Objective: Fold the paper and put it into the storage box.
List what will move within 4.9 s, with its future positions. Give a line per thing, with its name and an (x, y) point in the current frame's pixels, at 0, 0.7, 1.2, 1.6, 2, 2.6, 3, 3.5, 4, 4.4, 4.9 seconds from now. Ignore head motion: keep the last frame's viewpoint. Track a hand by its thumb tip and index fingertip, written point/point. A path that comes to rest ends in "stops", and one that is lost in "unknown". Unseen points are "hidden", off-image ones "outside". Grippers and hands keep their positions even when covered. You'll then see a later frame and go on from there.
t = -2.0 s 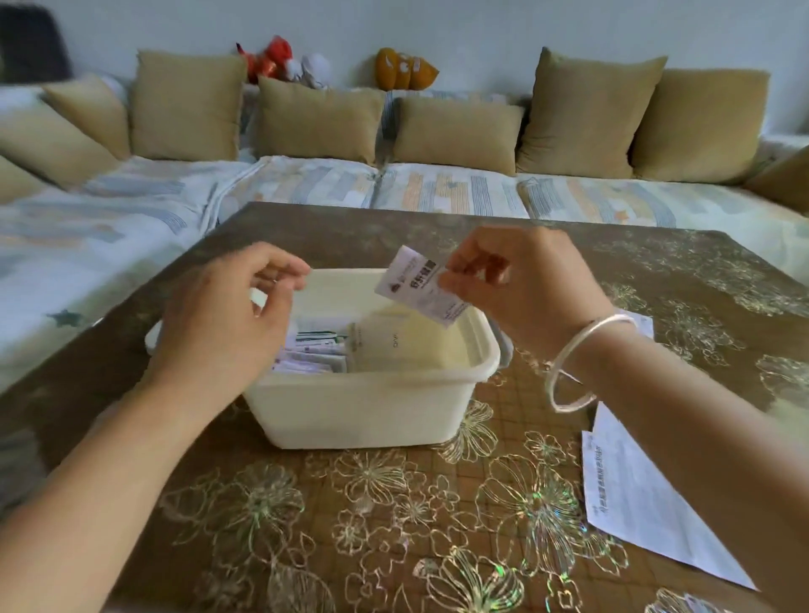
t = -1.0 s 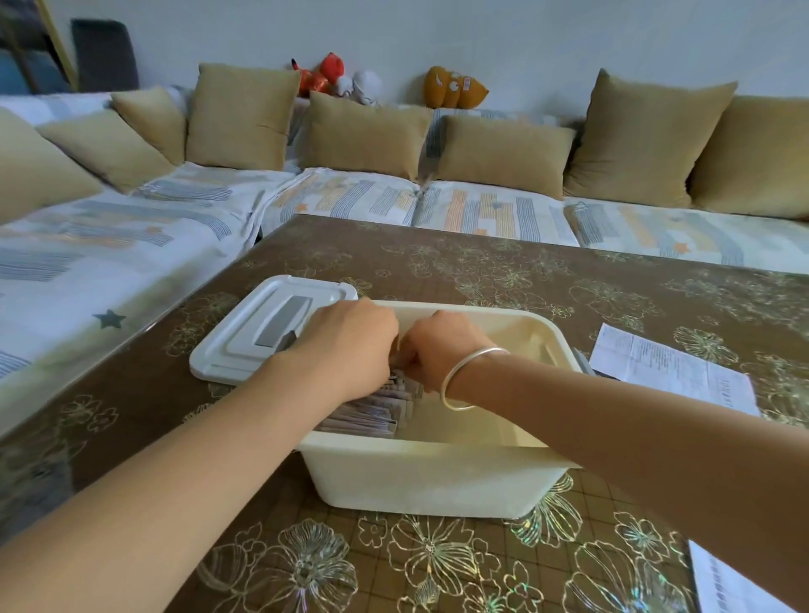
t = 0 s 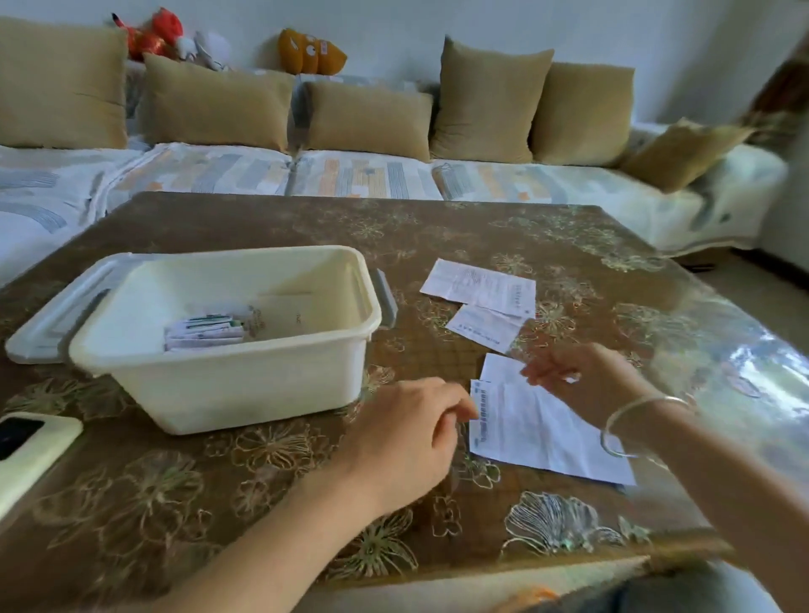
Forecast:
white printed instruction leaflet: (544, 432) (532, 428) (491, 405) (446, 418) (438, 449) (431, 454) (431, 453) (436, 470) (432, 468) (434, 477) (428, 469)
left hand: (453, 404)/(482, 408) (496, 466)/(498, 446) (476, 401)/(446, 386) (438, 457)/(444, 451) (424, 475)/(416, 463) (415, 483)/(408, 443) (418, 477)/(426, 455) (431, 481)/(418, 482) (428, 481)/(408, 446) (439, 480)/(430, 466) (450, 492)/(442, 464)
right hand: (546, 381)/(524, 379) (529, 398)/(541, 386) (533, 394)/(537, 405) (484, 452)/(477, 433) (480, 471)/(476, 471) (462, 480)/(485, 434) (470, 487)/(469, 470) (496, 476)/(494, 476) (469, 471)/(472, 437) (440, 480)/(469, 448) (453, 444)/(453, 464)

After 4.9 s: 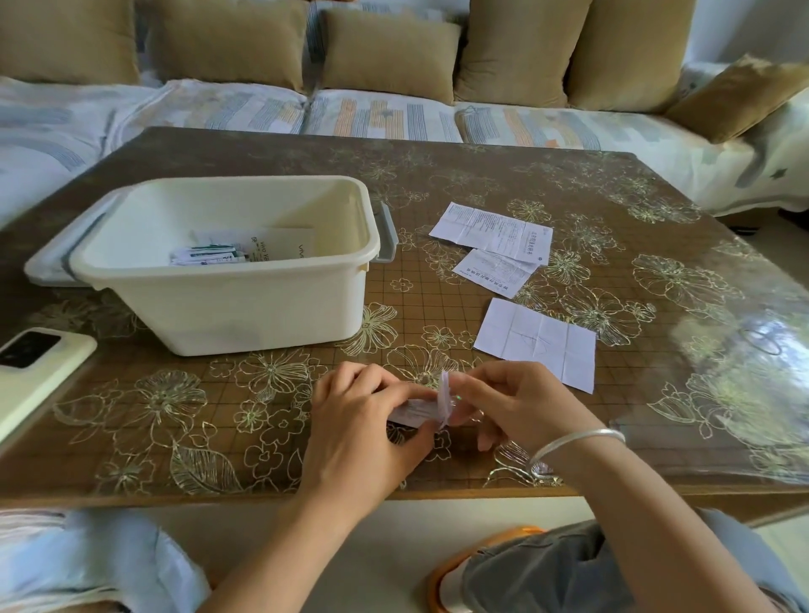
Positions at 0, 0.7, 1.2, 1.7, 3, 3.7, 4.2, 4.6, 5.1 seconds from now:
white printed instruction leaflet: (427, 407) (407, 403) (411, 406) (402, 399) hidden hidden hidden hidden hidden
creased white leaflet with blank back: (537, 341) (537, 341) (537, 341) (537, 341) (537, 341) (537, 341) (537, 341) (490, 349) (485, 374)
left hand: (439, 419)/(434, 395) (394, 408)/(397, 364) (400, 407)/(399, 365) (381, 388)/(392, 352) (205, 222)/(221, 231) (170, 174)/(215, 184) (414, 237)/(454, 253) (473, 386)/(499, 368) (459, 392)/(478, 354)
right hand: (444, 373)/(444, 393) (457, 434)/(406, 423) (403, 414)/(414, 375) (400, 386)/(402, 379) (257, 208)/(257, 217) (253, 208)/(227, 212) (533, 313)/(530, 290) (515, 371)/(505, 333) (526, 412)/(516, 392)

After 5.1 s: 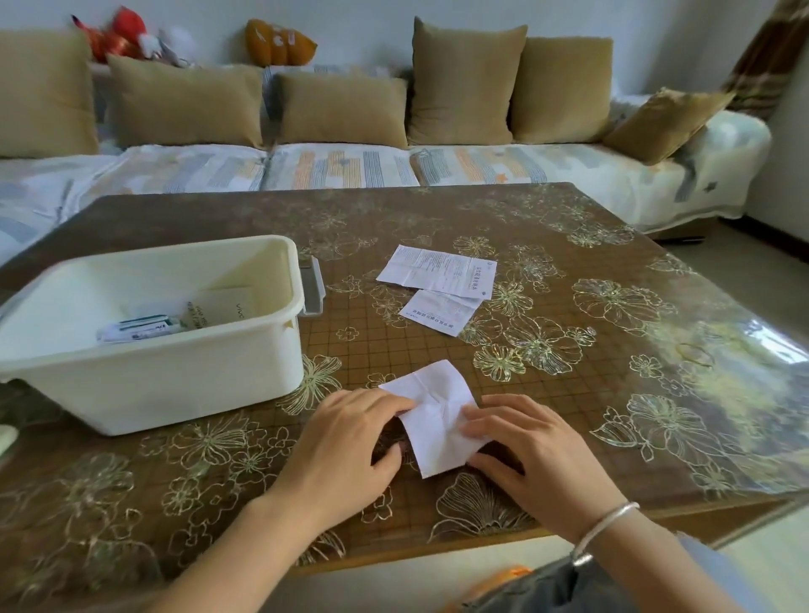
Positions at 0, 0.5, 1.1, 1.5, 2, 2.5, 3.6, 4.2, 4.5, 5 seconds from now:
creased white leaflet with blank back: (436, 416) (430, 435) (426, 442) (427, 447) (422, 446) (410, 462) (410, 462) (391, 458) (385, 457) (388, 464)
left hand: (402, 442)/(419, 400) (412, 464)/(412, 453) (398, 454)/(387, 416) (397, 457)/(402, 438) (422, 483)/(404, 454) (382, 466)/(383, 478) (398, 472)/(398, 456) (404, 472)/(392, 457) (400, 475)/(390, 429) (365, 470)/(349, 474)
right hand: (467, 457)/(460, 435) (448, 456)/(450, 456) (441, 452)/(459, 399) (441, 459)/(445, 416) (443, 467)/(449, 472) (431, 476)/(437, 464) (408, 476)/(433, 437) (404, 475)/(397, 461) (432, 495)/(388, 465) (410, 485)/(385, 476)

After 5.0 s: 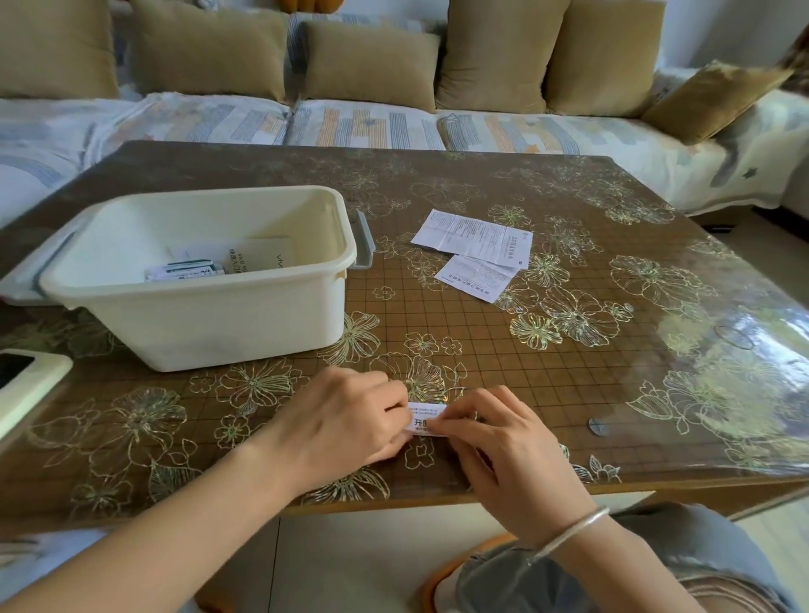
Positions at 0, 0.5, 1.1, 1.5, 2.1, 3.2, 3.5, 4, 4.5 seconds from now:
creased white leaflet with blank back: (426, 418) (412, 390) (256, 250) (230, 255) hidden hidden hidden hidden hidden
small white leaflet with bold title: (475, 277) (475, 277) hidden hidden hidden (436, 331) (432, 358) (431, 360) (434, 352)
left hand: (409, 420)/(392, 424) (409, 394)/(397, 387) (184, 231)/(208, 235) (177, 260)/(204, 267) (142, 231)/(176, 249) (405, 325)/(423, 312) (421, 370)/(419, 355) (417, 373)/(417, 357) (421, 369)/(417, 350)
right hand: (455, 437)/(428, 427) (427, 379)/(418, 380) (258, 220)/(253, 226) (246, 222)/(248, 229) (216, 257)/(202, 265) (460, 375)/(442, 353) (476, 345)/(466, 335) (430, 335)/(464, 326) (437, 340)/(453, 332)

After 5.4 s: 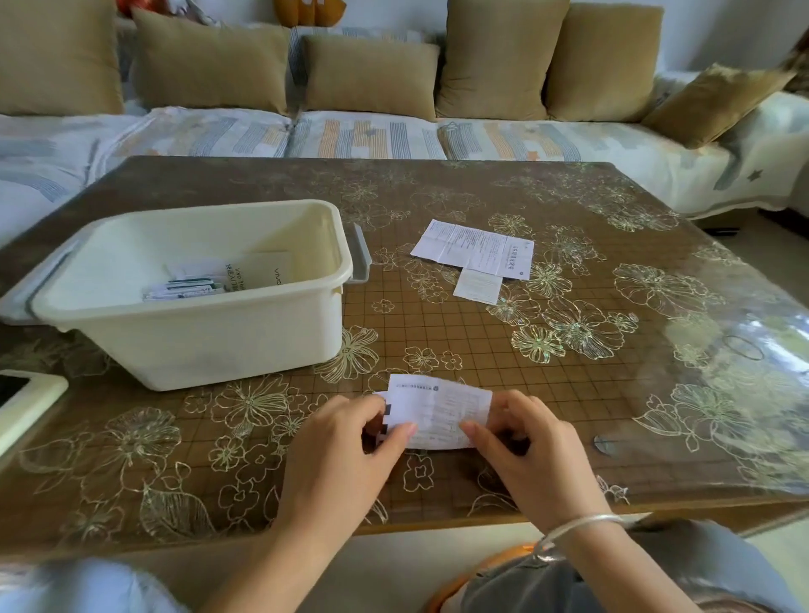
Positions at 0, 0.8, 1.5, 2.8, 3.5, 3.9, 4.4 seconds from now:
small white leaflet with bold title: (436, 412) (424, 419) (414, 404) (268, 243) (228, 270) hidden hidden
left hand: (414, 423)/(390, 429) (417, 440)/(414, 432) (385, 411)/(384, 388) (223, 217)/(233, 210) (183, 278)/(214, 279) (171, 272)/(199, 277) (255, 219)/(291, 235)
right hand: (460, 427)/(474, 419) (426, 455)/(431, 425) (450, 399)/(444, 414) (293, 231)/(295, 229) (252, 243)/(254, 243) (225, 261)/(220, 270) (424, 192)/(405, 188)

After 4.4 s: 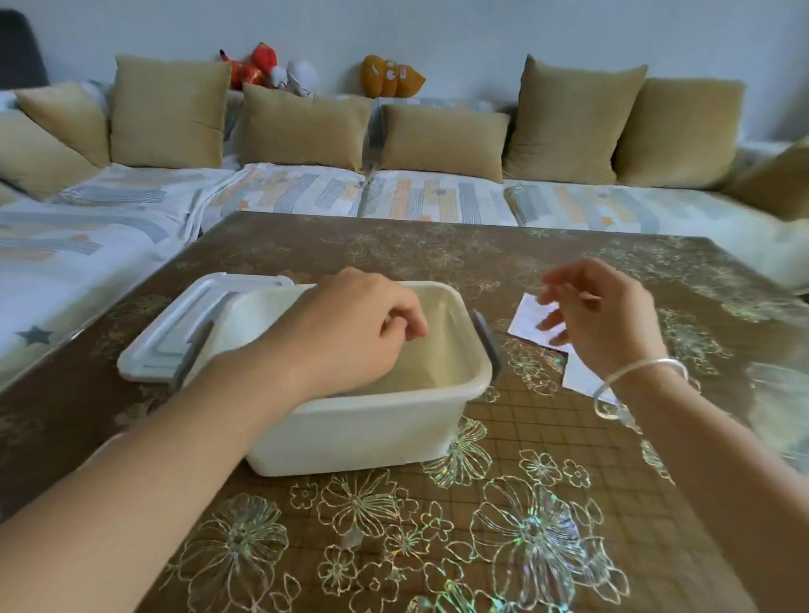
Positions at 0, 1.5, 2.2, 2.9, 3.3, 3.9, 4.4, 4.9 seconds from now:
small square paper slip: (585, 377) (535, 479) (373, 323) hidden hidden hidden hidden hidden
long white printed leaflet: (537, 322) (537, 322) (537, 322) (537, 322) (537, 322) (557, 340) (525, 409) (562, 433)
left hand: (399, 312)/(433, 331) (549, 497)/(544, 490) (305, 339)/(336, 334) (281, 349)/(307, 359) (342, 292)/(395, 315) (540, 422)/(557, 396) (557, 440)/(554, 409) (522, 430)/(547, 407)
right hand: (565, 287)/(545, 282) (571, 489)/(567, 475) (390, 305)/(386, 306) (327, 333)/(336, 345) (419, 282)/(407, 284) (593, 369)/(610, 344) (555, 395)/(581, 355) (586, 410)/(583, 402)

